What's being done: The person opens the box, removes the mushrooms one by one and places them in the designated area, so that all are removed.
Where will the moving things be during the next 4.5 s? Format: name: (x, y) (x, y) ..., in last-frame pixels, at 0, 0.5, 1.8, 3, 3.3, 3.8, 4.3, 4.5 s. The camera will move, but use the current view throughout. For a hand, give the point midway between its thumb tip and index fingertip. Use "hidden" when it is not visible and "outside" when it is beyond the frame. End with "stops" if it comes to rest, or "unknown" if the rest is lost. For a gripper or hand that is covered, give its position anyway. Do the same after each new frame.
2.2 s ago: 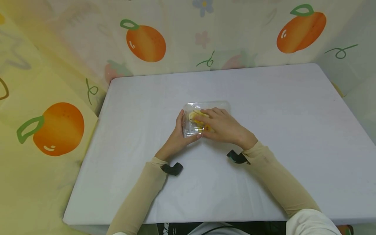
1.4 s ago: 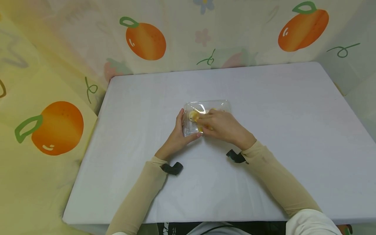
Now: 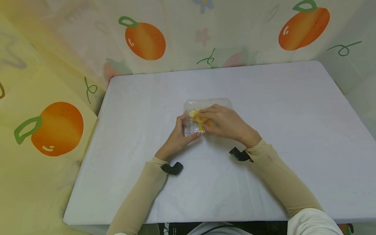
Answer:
clear plastic clamshell box: (207, 117) (207, 116) (209, 109) (208, 105) (208, 105) (208, 105) (207, 105) (207, 108)
right hand: (197, 121) (199, 115) (226, 87) (224, 93) (224, 96) (224, 97) (223, 99) (222, 101)

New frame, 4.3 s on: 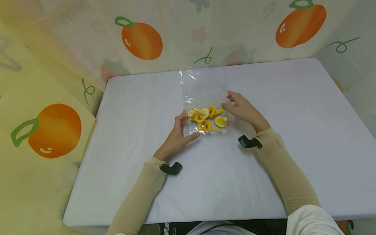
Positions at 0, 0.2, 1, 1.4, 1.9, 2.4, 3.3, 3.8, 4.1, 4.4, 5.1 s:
right hand: (221, 98) (220, 99) (221, 97) (217, 97) (202, 101) (192, 109) (193, 114) (198, 114) (201, 116) (201, 115) (204, 118)

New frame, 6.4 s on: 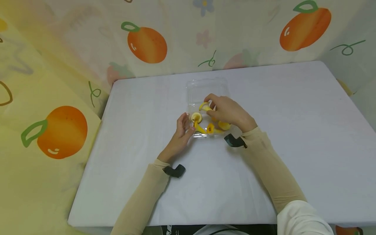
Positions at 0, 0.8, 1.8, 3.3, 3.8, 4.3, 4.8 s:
yellow mushroom: (205, 107) (208, 101) (215, 95) (242, 77) (249, 76) (250, 80) (251, 85)
right hand: (202, 109) (206, 103) (213, 97) (239, 79) (245, 78) (247, 81) (248, 86)

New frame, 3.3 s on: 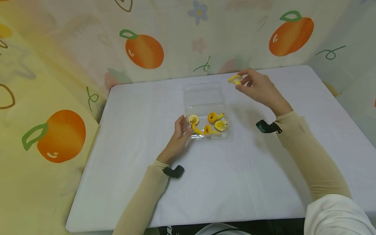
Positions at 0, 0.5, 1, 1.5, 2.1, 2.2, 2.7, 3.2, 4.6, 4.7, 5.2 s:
yellow mushroom: (236, 80) (243, 79) (244, 83) (244, 87) (243, 94) (243, 95) (242, 99) (242, 101) (238, 106) stops
right hand: (233, 82) (239, 81) (241, 84) (241, 89) (240, 95) (240, 96) (241, 100) (240, 102) (240, 102) stops

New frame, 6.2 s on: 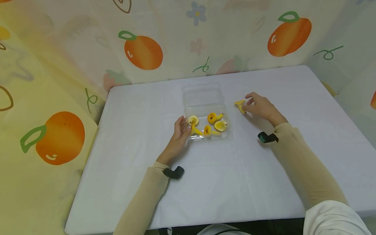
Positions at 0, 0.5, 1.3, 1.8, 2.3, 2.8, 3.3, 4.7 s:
right hand: (240, 102) (238, 98) (223, 91) (218, 95) (211, 102) (207, 106) (207, 109) (207, 114)

